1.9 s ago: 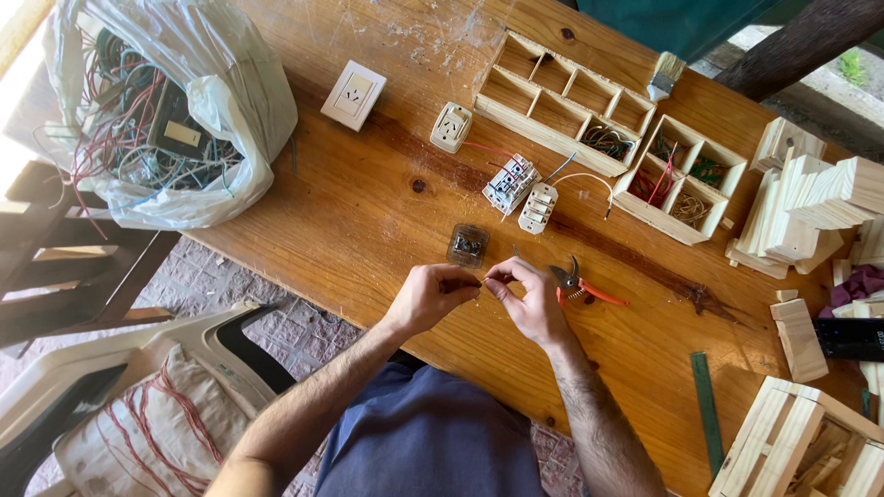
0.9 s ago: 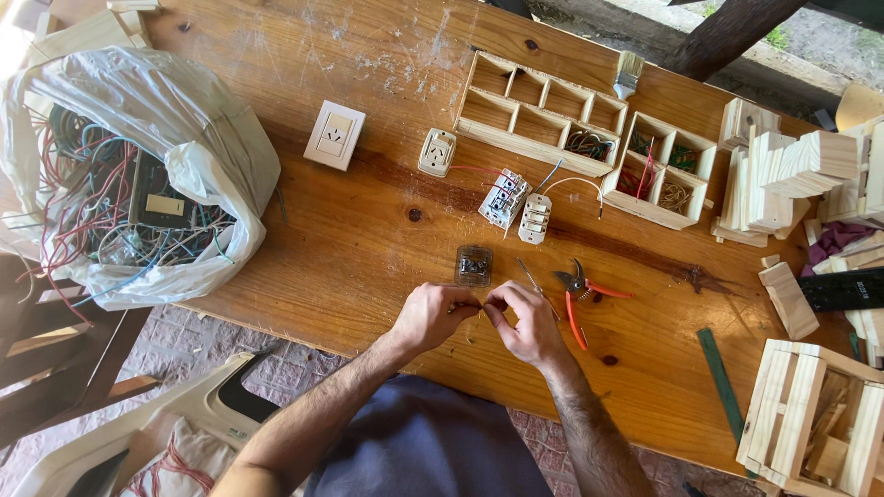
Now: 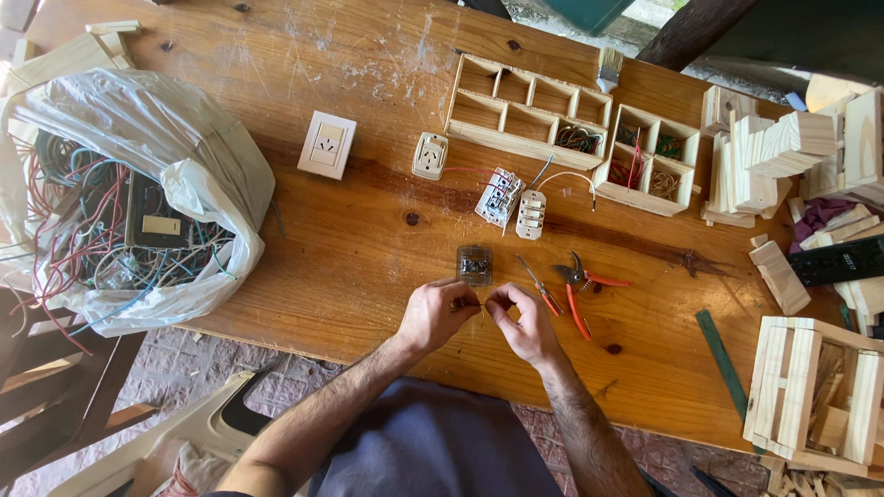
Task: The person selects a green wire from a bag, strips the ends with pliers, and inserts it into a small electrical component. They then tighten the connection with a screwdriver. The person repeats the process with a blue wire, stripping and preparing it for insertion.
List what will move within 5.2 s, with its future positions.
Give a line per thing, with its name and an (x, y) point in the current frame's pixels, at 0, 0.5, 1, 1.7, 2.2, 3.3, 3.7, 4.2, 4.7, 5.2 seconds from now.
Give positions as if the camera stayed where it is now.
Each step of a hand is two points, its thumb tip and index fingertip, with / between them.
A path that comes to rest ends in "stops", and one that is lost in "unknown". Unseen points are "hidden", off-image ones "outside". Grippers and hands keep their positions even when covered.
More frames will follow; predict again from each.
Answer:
short green wire: (481, 305) (480, 301) (479, 287) (492, 289) (494, 287) (506, 286) (530, 275) (527, 278) (546, 276) (546, 278)
smoky transparent electrical socket: (474, 264) (474, 264) (474, 264) (474, 264) (474, 264) (474, 264) (475, 266) (476, 261) (497, 258) (490, 255)
left hand: (478, 310)/(476, 304) (476, 303)/(475, 299) (476, 298)/(476, 293) (485, 298)/(485, 292) (489, 291)/(488, 287) (476, 275)/(478, 280) (471, 281)/(468, 240) (474, 273)/(480, 254) (496, 273)/(484, 259) (494, 273)/(494, 248)
right hand: (485, 302)/(487, 305) (482, 298)/(486, 301) (483, 290)/(486, 285) (495, 294)/(497, 291) (497, 291)/(499, 291) (500, 286)/(497, 281) (522, 278)/(519, 275) (514, 281)/(517, 277) (529, 275)/(530, 274) (530, 276)/(530, 275)

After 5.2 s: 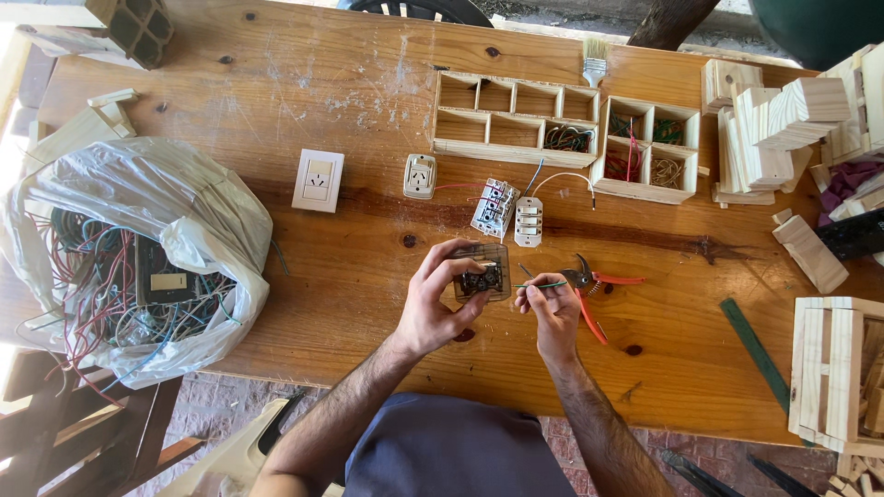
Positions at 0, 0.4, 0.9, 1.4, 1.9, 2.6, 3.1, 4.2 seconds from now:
short green wire: (547, 286) (542, 291) (543, 296) (528, 317) (529, 324) (536, 329) (528, 327) (516, 330)
smoky transparent electrical socket: (481, 273) (474, 273) (458, 278) (472, 286) (473, 297) (475, 306) (477, 307) (468, 303)
left hand: (485, 292)/(480, 268) (460, 278)/(465, 266) (462, 298)/(454, 257) (466, 300)/(468, 247) (467, 299)/(474, 277) (467, 315)/(472, 299) (470, 315)/(471, 303) (467, 320)/(467, 290)
right hand: (530, 286)/(531, 285) (529, 290)/(532, 287) (529, 294)/(532, 289) (513, 314)/(518, 311) (512, 319)/(518, 320) (518, 324)/(524, 321) (521, 326)/(515, 321) (516, 327)/(507, 321)

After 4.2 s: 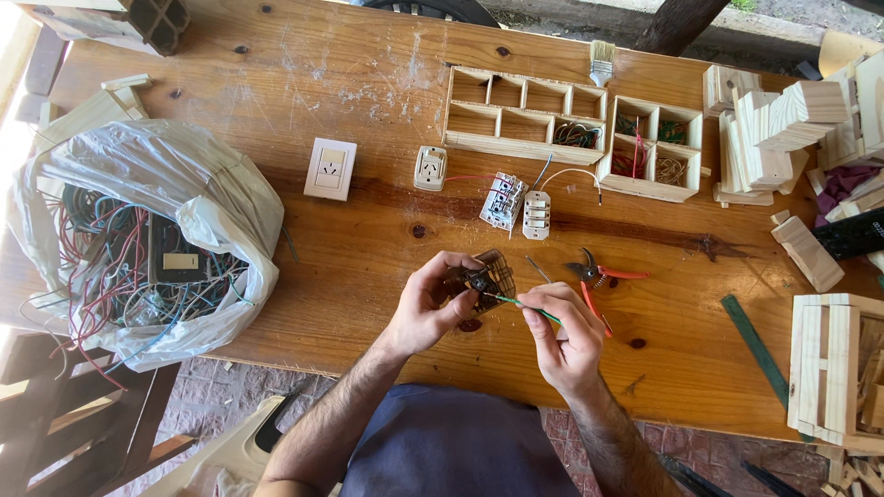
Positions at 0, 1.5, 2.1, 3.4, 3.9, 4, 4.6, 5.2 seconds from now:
short green wire: (530, 308) (554, 309) (539, 302) (537, 291) (533, 294) (533, 294) (534, 296) (527, 285)
right hand: (531, 305)/(522, 299) (550, 308)/(538, 301) (534, 301)/(525, 293) (518, 289)/(524, 283) (516, 292)/(523, 288) (515, 292)/(522, 287) (508, 289)/(522, 286) (499, 288)/(520, 289)

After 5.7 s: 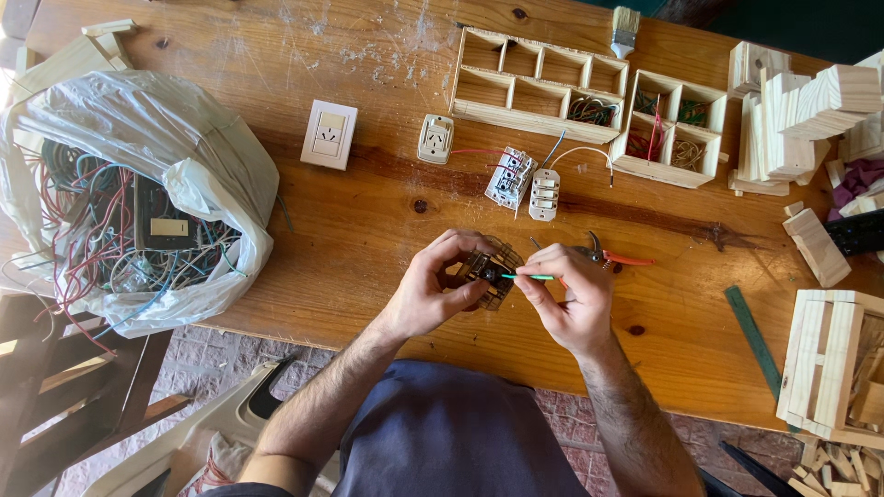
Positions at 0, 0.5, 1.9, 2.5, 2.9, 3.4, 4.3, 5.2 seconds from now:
short green wire: (529, 276) (508, 274) (455, 301) (495, 234) (501, 229) (492, 221) (504, 240) (505, 242)
smoky transparent electrical socket: (490, 272) (477, 256) (477, 258) (484, 253) (484, 253) (486, 259) (491, 270) (491, 269)
orange-handled screwdriver: (536, 244) (536, 244) (536, 244) (536, 244) (536, 244) (593, 287) (815, 439) (760, 389)
left hand: (489, 283)/(491, 251) (468, 251)/(477, 223) (459, 260)/(472, 221) (469, 237)/(474, 230) (477, 233)/(485, 233) (472, 246)/(482, 250) (484, 263)/(483, 259) (485, 262)/(486, 255)
right hand: (518, 272)/(518, 271) (516, 273)/(517, 272) (541, 270)/(543, 270) (529, 297)/(531, 293) (534, 297)/(534, 292) (559, 285)/(568, 272) (555, 320)/(564, 311) (546, 324)/(554, 313)

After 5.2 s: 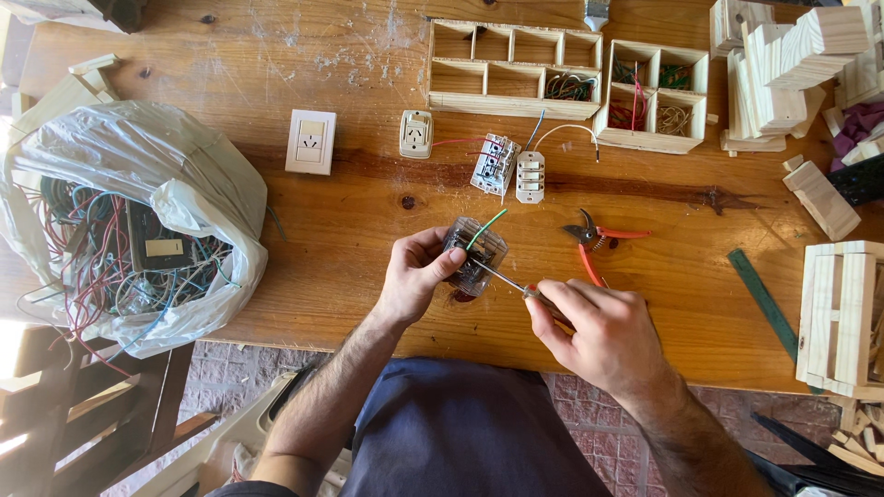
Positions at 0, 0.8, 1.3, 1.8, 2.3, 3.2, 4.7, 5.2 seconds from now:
short green wire: (485, 226) (480, 221) (478, 217) (481, 222) (490, 231) (488, 233) (473, 247) (477, 253)
smoky transparent electrical socket: (474, 255) (468, 246) (462, 242) (467, 240) (465, 247) (454, 253) (439, 264) (441, 262)
orange-handled screwdriver: (528, 291) (523, 281) (520, 274) (525, 271) (526, 272) (518, 276) (499, 294) (503, 294)
left hand: (466, 248)/(469, 242) (461, 240)/(463, 230) (460, 242)/(462, 224) (465, 250)/(459, 216) (470, 264)/(459, 227) (461, 270)/(448, 235) (447, 284)/(435, 248) (451, 284)/(439, 247)
right hand: (526, 302)/(533, 290) (529, 285)/(532, 290) (519, 286)/(530, 278) (511, 287)/(529, 265) (521, 273)/(525, 278) (511, 286)/(524, 266) (492, 301)/(504, 282) (497, 307)/(500, 298)

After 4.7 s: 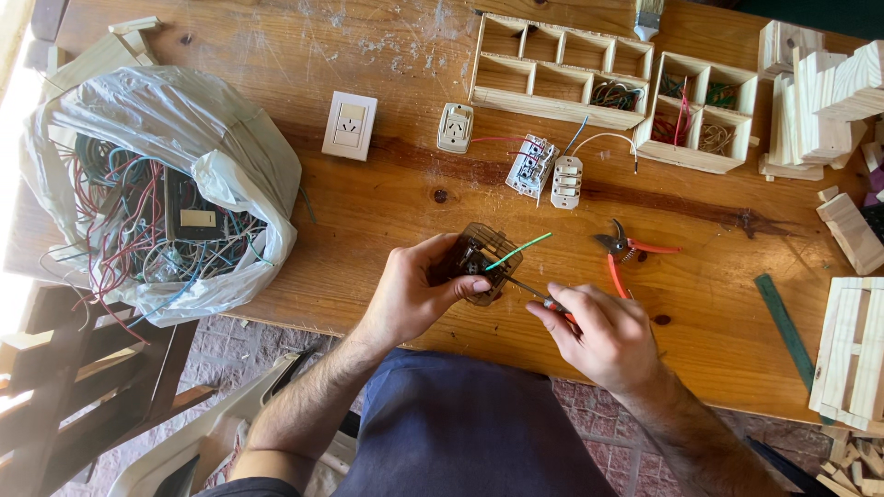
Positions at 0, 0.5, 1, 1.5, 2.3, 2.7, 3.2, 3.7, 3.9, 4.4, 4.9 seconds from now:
short green wire: (518, 250) (523, 257) (513, 244) (512, 240) (503, 250) (490, 255) (493, 252) (499, 248) stops
smoky transparent electrical socket: (482, 264) (485, 262) (487, 253) (484, 245) (481, 252) (475, 257) (477, 258) (483, 256) stops
orange-handled screwdriver: (546, 300) (545, 300) (543, 291) (541, 279) (537, 287) (522, 283) (525, 286) (525, 280) (527, 283) (537, 286) (526, 283)
left hand: (490, 285)/(478, 247) (495, 285)/(483, 246) (491, 273)/(484, 238) (495, 263)/(488, 227) (486, 269)/(481, 248) (483, 275)/(484, 251) (482, 277)/(482, 257) (491, 272)/(492, 249) (491, 270)/(490, 251) (498, 270)/(502, 247) (491, 272)/(500, 248)
right hand: (533, 305)/(548, 288) (536, 313)/(537, 304) (531, 296)/(540, 293) (539, 289)/(547, 266) (525, 291)/(529, 285) (526, 295)/(522, 288) (524, 289)/(527, 289) (529, 295)/(531, 292) (528, 292)/(530, 289) (530, 294)/(533, 284) (535, 299)/(531, 294)

